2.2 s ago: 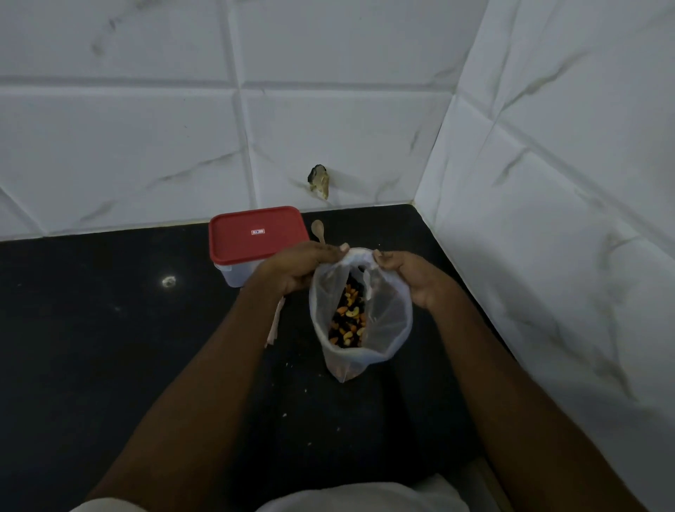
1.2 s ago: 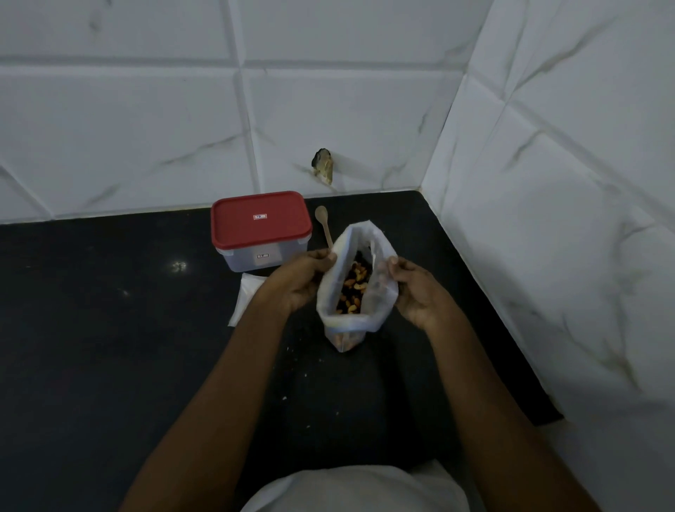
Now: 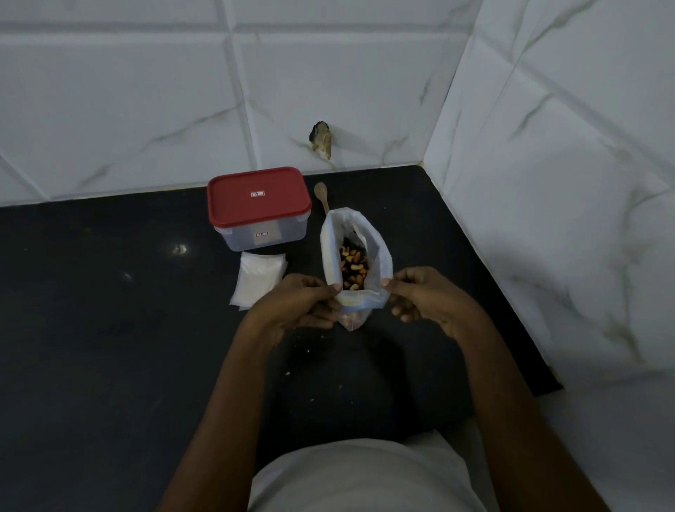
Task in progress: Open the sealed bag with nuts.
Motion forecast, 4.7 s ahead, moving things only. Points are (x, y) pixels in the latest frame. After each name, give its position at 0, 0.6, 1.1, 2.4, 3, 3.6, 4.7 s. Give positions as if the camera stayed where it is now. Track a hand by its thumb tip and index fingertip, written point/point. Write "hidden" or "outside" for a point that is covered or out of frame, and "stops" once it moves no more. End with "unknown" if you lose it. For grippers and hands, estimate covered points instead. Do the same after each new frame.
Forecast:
left hand: (339, 286)/(340, 295) (327, 272)/(340, 263) (333, 267)/(335, 287) (330, 222)/(331, 225) (330, 229)/(336, 228) (330, 259)/(335, 255) (316, 278)/(329, 271)
right hand: (383, 280)/(382, 286) (384, 279)/(374, 272) (375, 266)/(375, 266) (372, 220)/(361, 232) (373, 233)/(366, 237) (378, 252)/(372, 250) (382, 277)/(366, 275)

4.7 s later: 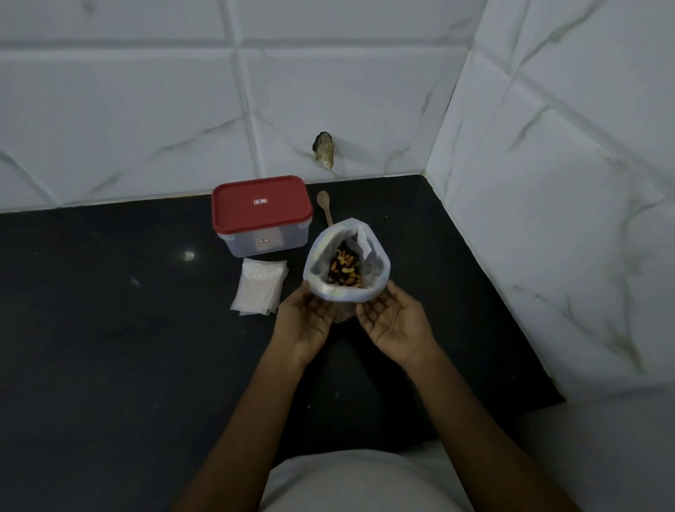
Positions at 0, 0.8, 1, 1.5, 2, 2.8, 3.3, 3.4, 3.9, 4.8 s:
large plastic bag of mixed nuts: (346, 267) (348, 283) (344, 284) (344, 291) (343, 293) (346, 293) (345, 294) (345, 294) (350, 285) (348, 285)
left hand: (315, 284)/(328, 278) (330, 287)/(334, 291) (330, 278)/(324, 279) (325, 277)/(325, 274) (328, 252)/(324, 251) (314, 255)/(323, 253) (320, 267)/(318, 261) (316, 274)/(318, 274) (329, 280)/(330, 278) (336, 307)/(337, 308)
right hand: (380, 284)/(365, 282) (380, 268)/(372, 272) (372, 278)/(375, 268) (358, 277)/(361, 277) (342, 254)/(350, 239) (358, 247)/(350, 252) (372, 261)/(369, 266) (376, 269)/(375, 273) (367, 274)/(369, 275) (362, 303)/(360, 301)

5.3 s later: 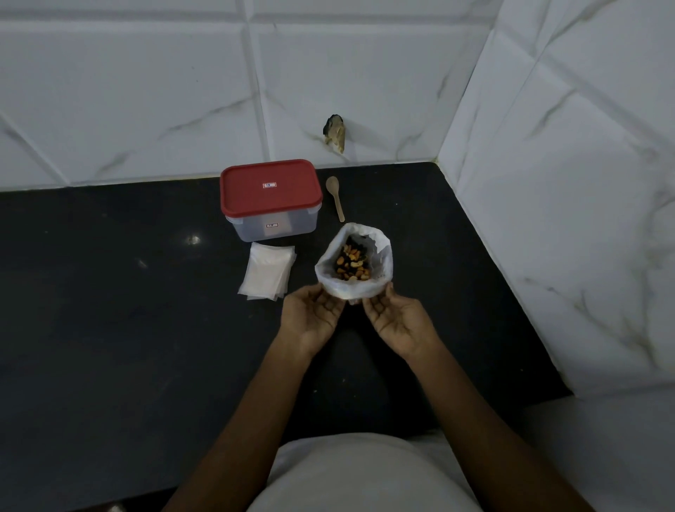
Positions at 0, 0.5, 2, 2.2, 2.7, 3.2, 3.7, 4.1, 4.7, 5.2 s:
large plastic bag of mixed nuts: (354, 264) (356, 278) (358, 285) (359, 284) (359, 288) (357, 279) (357, 269) (354, 270) (352, 265) (352, 277)
left hand: (327, 285)/(339, 274) (337, 274)/(330, 272) (345, 245)/(338, 245) (338, 245)/(337, 242) (333, 245)/(336, 248) (336, 250)/(333, 248) (337, 270)/(339, 271) (344, 297)/(344, 304) (330, 281)/(344, 287) (333, 286)/(338, 298)
right hand: (383, 284)/(370, 278) (372, 270)/(378, 268) (363, 243)/(370, 243) (375, 237)/(373, 242) (378, 249)/(371, 254) (371, 256)/(370, 261) (378, 276)/(374, 278) (372, 297)/(366, 299) (376, 291)/(364, 284) (380, 292)/(374, 298)

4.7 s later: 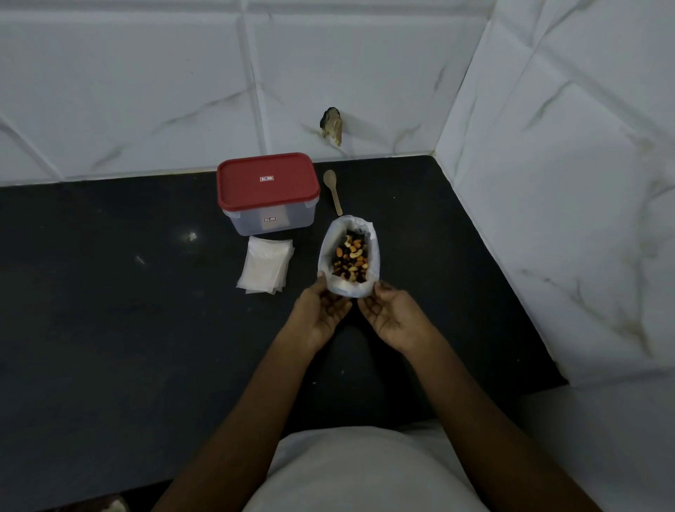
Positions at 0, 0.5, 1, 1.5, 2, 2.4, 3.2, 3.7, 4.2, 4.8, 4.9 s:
large plastic bag of mixed nuts: (350, 258) (350, 269) (349, 271) (349, 273) (348, 274) (345, 274) (348, 274) (350, 274) (386, 256) stops
left hand: (328, 274)/(342, 280) (331, 279)/(337, 291) (339, 280)/(326, 268) (325, 273)/(328, 266) (327, 255)/(330, 261) (333, 256)/(328, 262) (325, 259)/(326, 261) (335, 271)/(330, 260) (370, 258)/(373, 246) (290, 241)/(288, 238) (265, 250)/(259, 237)
right hand: (374, 284)/(362, 277) (378, 285)/(372, 291) (374, 273)/(373, 269) (374, 275)/(370, 269) (372, 274)/(369, 271) (363, 257)/(366, 257) (374, 255)/(374, 260) (373, 268)/(371, 271) (407, 250)/(410, 248) (358, 235)/(355, 237) (332, 242)/(329, 241)

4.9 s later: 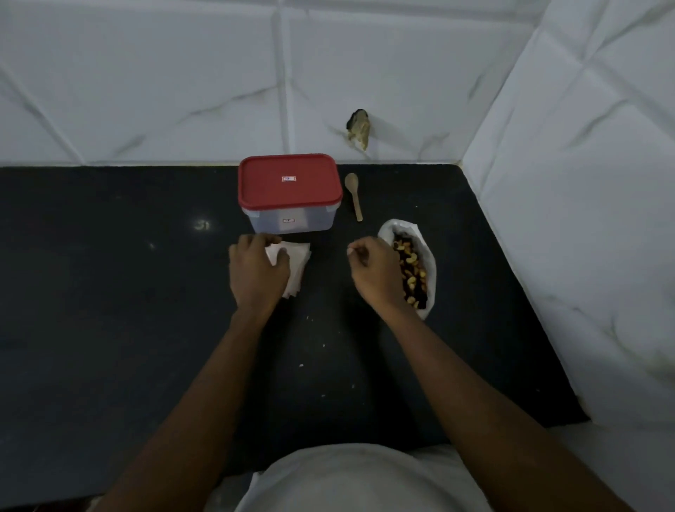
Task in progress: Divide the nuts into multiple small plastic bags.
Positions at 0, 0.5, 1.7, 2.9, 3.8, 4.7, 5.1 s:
small clear plastic bag: hidden (286, 267) (301, 270) (313, 241) (326, 231) (370, 303) (382, 308)
small wooden spoon: (354, 195) (354, 195) (354, 195) (354, 195) (351, 197) (456, 278) (443, 277)
left hand: (282, 253)/(277, 239) (278, 256)/(270, 251) (291, 269)/(282, 251) (332, 253)/(322, 226) (344, 237)/(332, 217) (385, 316)/(378, 288) (396, 325)/(392, 296)
right hand: (351, 250)/(348, 249) (292, 252)/(291, 241) (320, 263)/(322, 260) (350, 215)/(350, 229) (355, 206)/(364, 206) (480, 258)/(477, 264) (442, 262)/(448, 264)

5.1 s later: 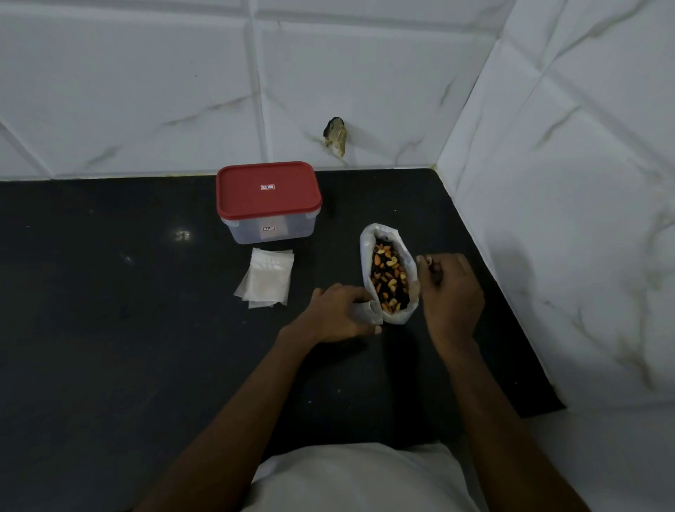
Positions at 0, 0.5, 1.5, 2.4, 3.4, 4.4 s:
small clear plastic bag: (365, 311) (363, 310) (360, 309) (351, 298) stops
small wooden spoon: (422, 278) (424, 283) (416, 292) (417, 296) (384, 289) (432, 278)
left hand: (379, 327)/(374, 299) (378, 325)/(372, 295) (379, 324)/(377, 300) (368, 309)/(361, 282) (370, 310)/(361, 276) (359, 314)/(347, 284)
right hand: (421, 264)/(426, 265) (437, 260)/(439, 270) (436, 282)/(436, 289) (444, 292)/(437, 297) (406, 278)/(403, 287) (452, 259)/(450, 271)

